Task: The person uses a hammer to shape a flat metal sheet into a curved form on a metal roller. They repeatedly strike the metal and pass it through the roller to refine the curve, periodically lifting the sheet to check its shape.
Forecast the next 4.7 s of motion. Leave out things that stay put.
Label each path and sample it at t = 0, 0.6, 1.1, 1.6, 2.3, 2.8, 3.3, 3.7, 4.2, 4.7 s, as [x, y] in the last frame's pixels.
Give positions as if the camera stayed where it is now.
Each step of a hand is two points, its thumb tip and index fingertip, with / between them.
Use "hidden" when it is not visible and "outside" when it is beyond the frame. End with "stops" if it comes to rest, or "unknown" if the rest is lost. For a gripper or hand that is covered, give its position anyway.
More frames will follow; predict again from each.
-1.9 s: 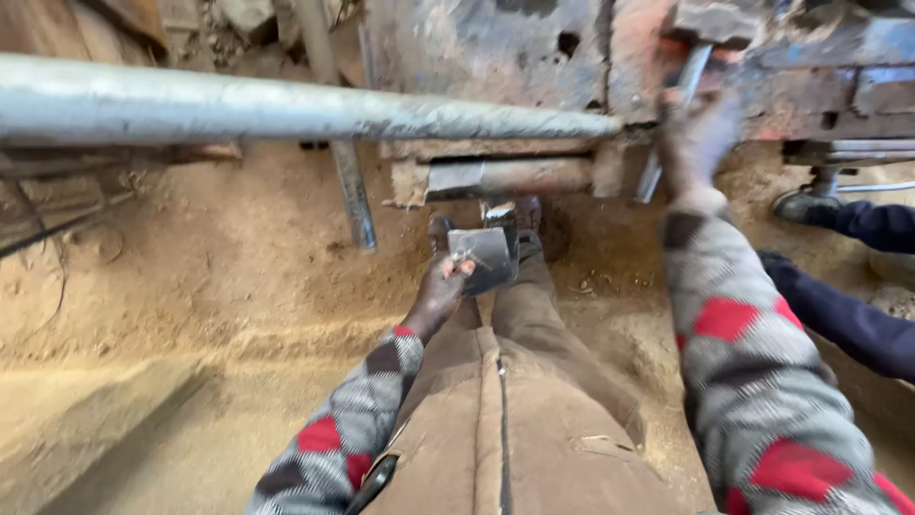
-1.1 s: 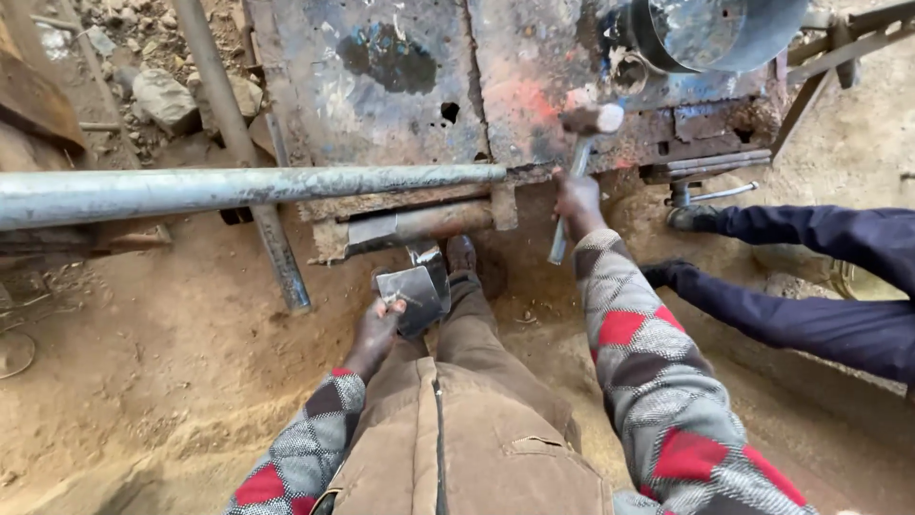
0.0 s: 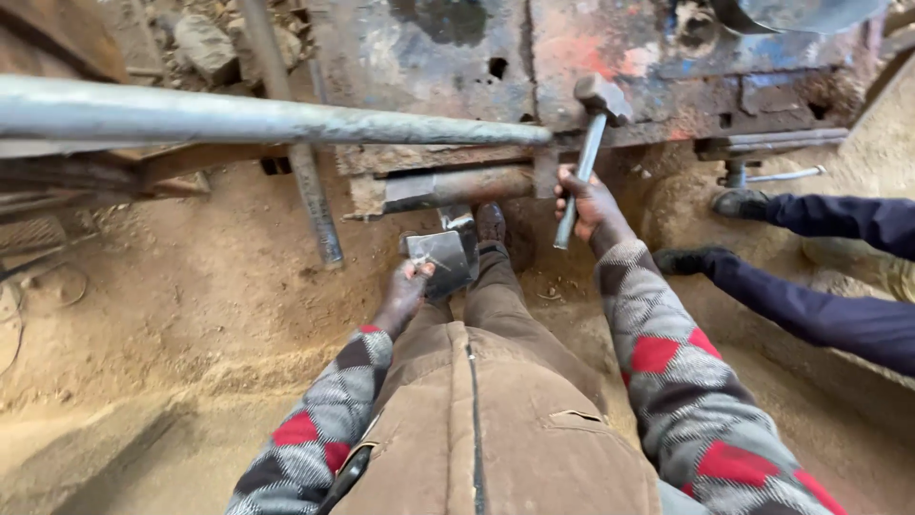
metal-handled hammer: [595, 132] [514, 213] [442, 210] [455, 211] [473, 213] [439, 224] [441, 215] [447, 200] [453, 190] [480, 221]
curved sheet metal strip: [439, 257] [446, 259] [446, 264] [446, 261] [453, 256] [458, 263] [453, 256] [446, 253] [449, 251] [455, 246]
left hand: [432, 264]/[432, 265] [443, 267]/[436, 274] [437, 272]/[437, 273] [435, 270]/[437, 270] [447, 254]/[449, 257] [442, 255]/[447, 260] [442, 252]/[447, 252] [435, 254]/[436, 258] [441, 252]/[441, 255] [447, 241]/[450, 241]
right hand: [560, 172]/[563, 171] [485, 273]/[503, 276] [476, 256]/[485, 242] [482, 268]/[488, 249] [492, 230]/[495, 240] [463, 226]/[473, 218] [466, 224]/[474, 222] [464, 211]/[469, 229] [467, 206]/[468, 218] [496, 238]/[492, 244]

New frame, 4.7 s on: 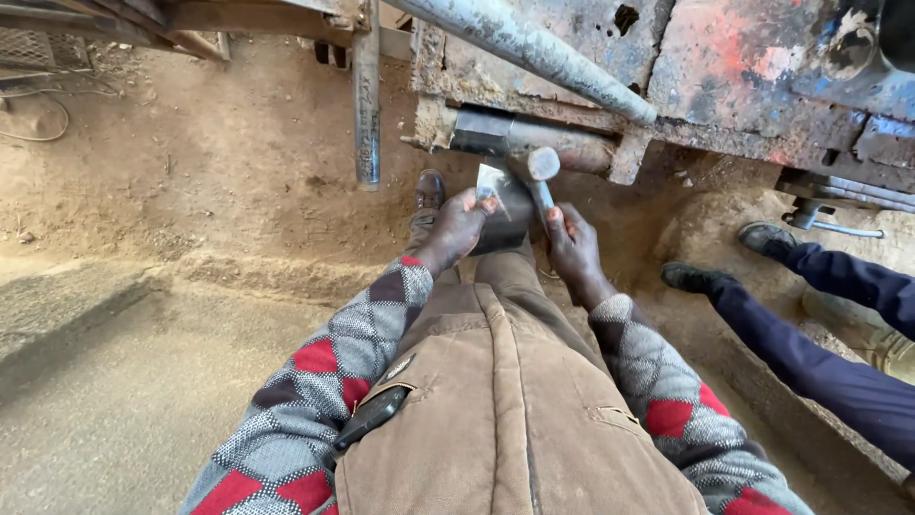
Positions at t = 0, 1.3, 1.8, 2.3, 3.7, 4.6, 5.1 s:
metal-handled hammer: [542, 186] [510, 150] [509, 150] [549, 177] [507, 135] [710, 116] [741, 75]
left hand: [499, 196]/[500, 197] [485, 201]/[484, 202] [487, 204]/[485, 208] [497, 184]/[497, 189] [491, 195]/[492, 199] [496, 196]/[493, 205] [484, 179]/[478, 193]
right hand: [555, 209]/[546, 214] [524, 163]/[525, 176] [527, 167]/[525, 183] [566, 196]/[553, 205] [529, 149]/[518, 169] [686, 154]/[709, 145] [496, 227]/[494, 231]

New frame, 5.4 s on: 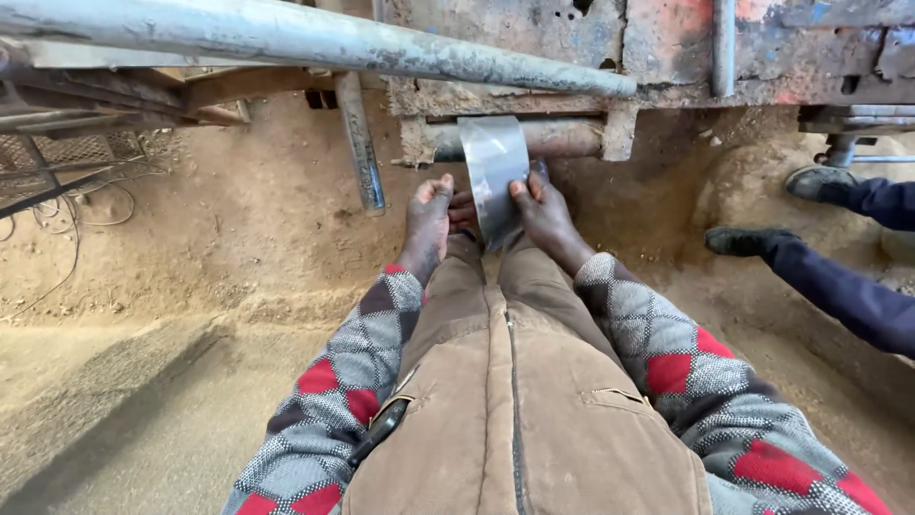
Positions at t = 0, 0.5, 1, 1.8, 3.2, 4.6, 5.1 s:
curved sheet metal strip: [495, 175] [571, 236] [543, 276] [475, 283] [417, 342] [478, 303] [526, 280]
left hand: [451, 175]/[453, 186] [472, 213]/[462, 214] [466, 188]/[469, 168] [394, 158]/[406, 165] [409, 112]/[380, 110] [419, 172]/[386, 118] [402, 234]/[397, 216]
right hand: [511, 184]/[509, 185] [639, 198]/[633, 222] [714, 177]/[674, 212] [664, 214]/[636, 170] [429, 381]/[484, 383] [482, 388]/[555, 287] [530, 304]/[591, 256]

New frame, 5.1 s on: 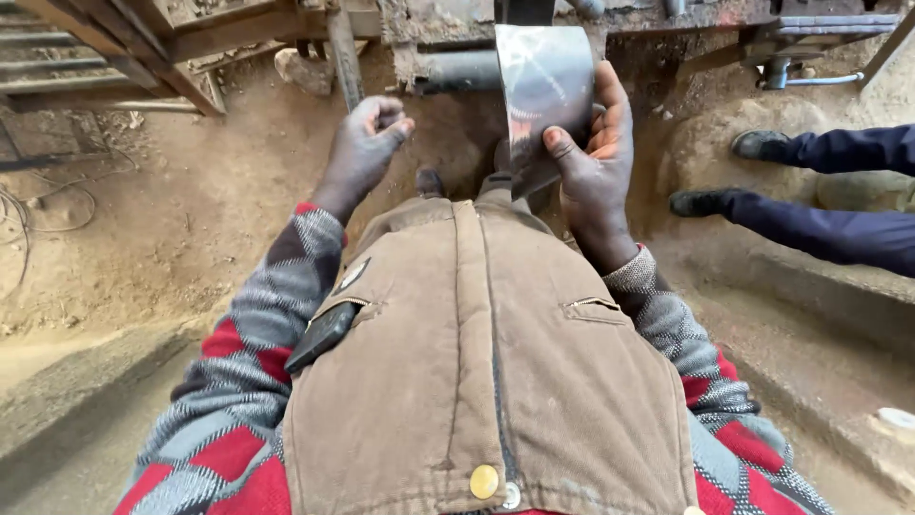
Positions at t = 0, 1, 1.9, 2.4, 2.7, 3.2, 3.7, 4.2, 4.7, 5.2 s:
curved sheet metal strip: [543, 107] [501, 124] [478, 131] [456, 156] [451, 171] [430, 129] [466, 169] [494, 155] [476, 189] [500, 138]
left hand: [410, 124]/[403, 109] [413, 27]/[438, 18] [337, 22]/outside [367, 79]/[360, 71] [370, 87]/[361, 82] [338, 87]/[335, 79] [385, 103]/[386, 81] [418, 107]/[418, 84] [443, 180]/[444, 177] [484, 165]/[483, 182]
right hand: [548, 130]/[602, 69] [536, 143]/[570, 88] [553, 126]/[564, 70] [632, 147]/[663, 29] [554, 157]/[563, 81] [538, 128]/[570, 32] [588, 97]/[584, 62] [643, 62]/[609, 50] [608, 77]/[577, 80] [528, 94]/[521, 100]

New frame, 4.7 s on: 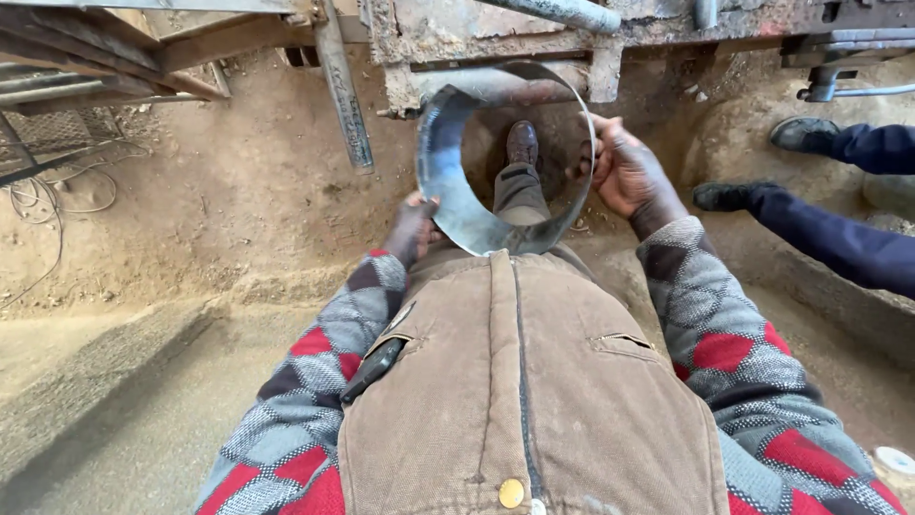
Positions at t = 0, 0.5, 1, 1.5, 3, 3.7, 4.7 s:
curved sheet metal strip: [469, 217] [495, 163] [486, 124] [482, 133] [475, 104] [483, 112] [488, 116]
left hand: [439, 197]/[441, 191] [477, 194]/[478, 206] [490, 184]/[481, 206] [459, 95]/[459, 123] [472, 96]/[456, 116] [471, 111]/[467, 125] [480, 107]/[477, 126]
right hand: [609, 119]/[577, 112] [526, 117]/[520, 120] [495, 94]/[491, 100] [515, 165]/[509, 180] [474, 140]/[499, 140] [483, 128]/[508, 117] [481, 95]/[503, 103]

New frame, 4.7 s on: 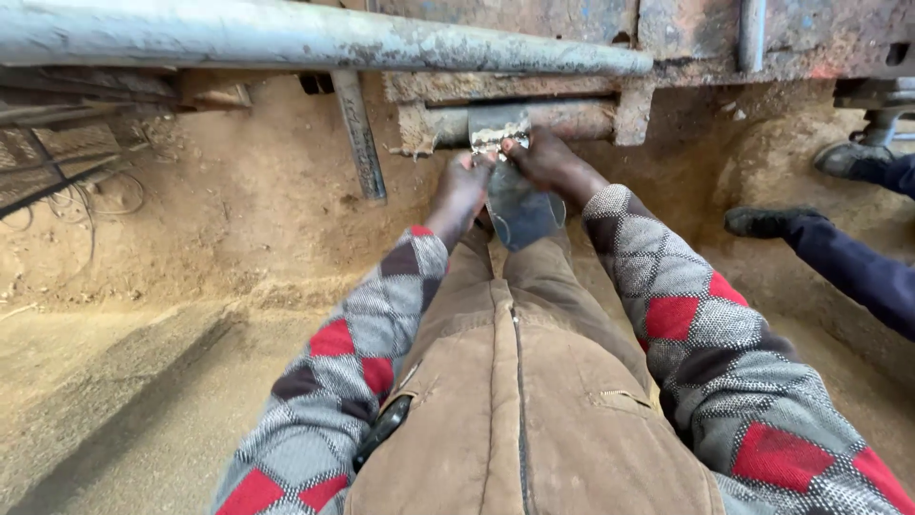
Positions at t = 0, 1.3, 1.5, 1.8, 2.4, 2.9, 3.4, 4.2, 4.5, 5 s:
curved sheet metal strip: [505, 160] [498, 145] [499, 145] [497, 149] [494, 136] [499, 152] [495, 147] [496, 152] [496, 147] [502, 160]
left hand: [496, 152]/[493, 169] [490, 154]/[482, 168] [488, 140]/[485, 156] [485, 138]/[480, 153] [488, 142]/[480, 160] [497, 162]/[497, 176] [489, 156]/[484, 167] [483, 129]/[481, 153] [480, 131]/[476, 157] [485, 138]/[482, 164]
right hand: [497, 140]/[521, 144] [501, 160]/[526, 155] [488, 145]/[516, 148] [495, 146]/[520, 149] [496, 149]/[524, 150] [493, 145]/[507, 157] [497, 156]/[512, 151] [505, 162]/[523, 162] [504, 162]/[521, 163] [499, 169]/[518, 173]

